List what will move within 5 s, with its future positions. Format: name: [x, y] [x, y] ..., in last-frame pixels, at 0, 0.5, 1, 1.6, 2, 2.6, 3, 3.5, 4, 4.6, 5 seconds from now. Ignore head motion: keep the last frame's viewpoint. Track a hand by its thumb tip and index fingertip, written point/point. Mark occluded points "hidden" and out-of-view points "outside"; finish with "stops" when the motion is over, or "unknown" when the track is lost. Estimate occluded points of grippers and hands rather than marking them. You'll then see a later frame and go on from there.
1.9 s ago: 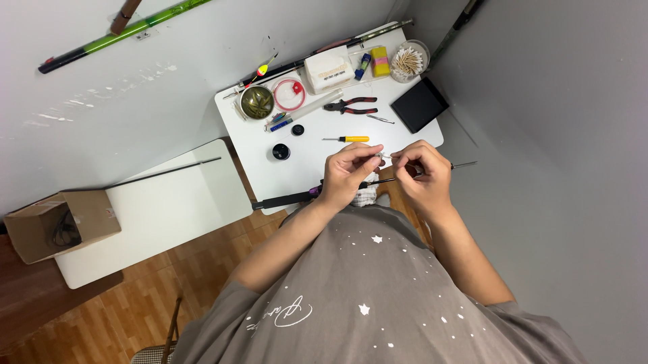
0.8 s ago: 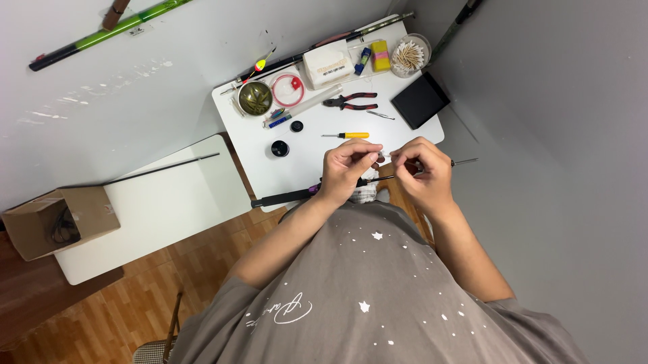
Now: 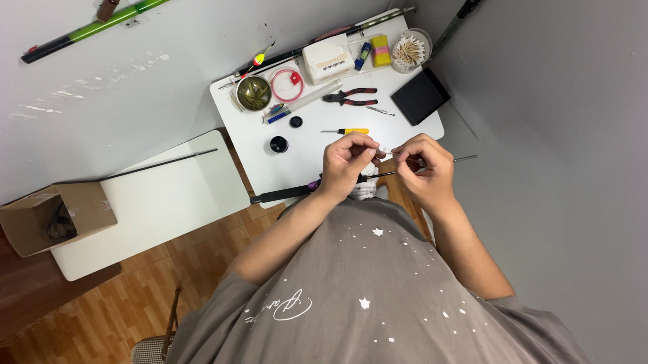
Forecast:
cotton swab: [392, 154] [404, 144] [398, 151] [396, 153] [392, 155] stops
right hand: [398, 156]/[403, 159] [407, 146]/[399, 135] [401, 150]/[402, 154] [396, 152]/[402, 153] [393, 154]/[399, 154] [393, 154]/[399, 155] [393, 154]/[398, 156] [394, 155]/[399, 156] [391, 156]/[396, 157] stops

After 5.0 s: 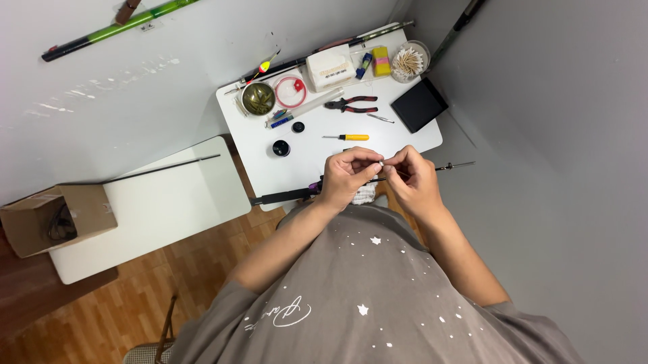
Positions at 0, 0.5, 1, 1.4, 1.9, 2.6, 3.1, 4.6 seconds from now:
cotton swab: [388, 166] [387, 166] [391, 168] [394, 169] [401, 171] [400, 173] stops
left hand: [376, 167]/[379, 158] [375, 167]/[378, 160] [380, 171]/[382, 161] [381, 171]/[384, 161] [387, 171]/[392, 164] [387, 174]/[391, 166] [385, 168]/[387, 161] [389, 170]/[389, 161]

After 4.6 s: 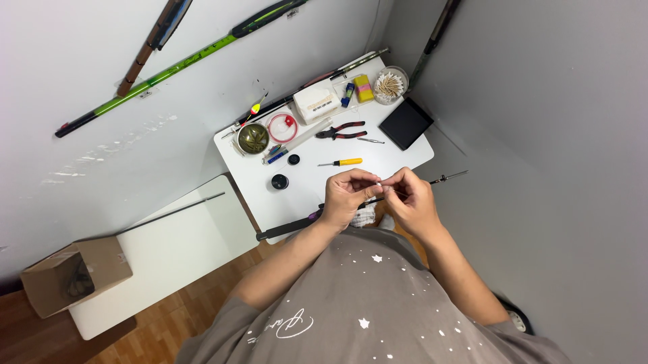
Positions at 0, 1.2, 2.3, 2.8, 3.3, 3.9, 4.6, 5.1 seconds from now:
small metal reel part: [379, 184] [379, 184] [366, 180] stops
cotton swab: [387, 187] [387, 187] [376, 182] [373, 182] stops
left hand: [379, 189]/[378, 180] [378, 188]/[376, 181] [364, 186]/[364, 176] stops
right hand: [386, 186]/[388, 186] [386, 185]/[387, 186] [374, 182]/[376, 181] [372, 182]/[375, 182] stops

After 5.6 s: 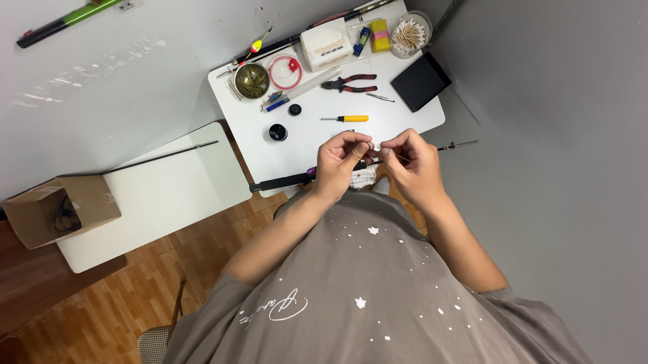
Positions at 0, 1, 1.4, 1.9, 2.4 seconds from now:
black fishing rod with purple reel: [313, 173] [313, 173] [313, 173] [332, 162] [329, 165]
left hand: [365, 145]/[370, 141] [368, 142]/[371, 130] [365, 149]/[367, 133] [332, 172]/[327, 147] [330, 182]/[333, 162]
right hand: [386, 149]/[388, 148] [387, 143]/[383, 128] [369, 151]/[368, 144] [364, 160]/[366, 154] [365, 151]/[365, 146]

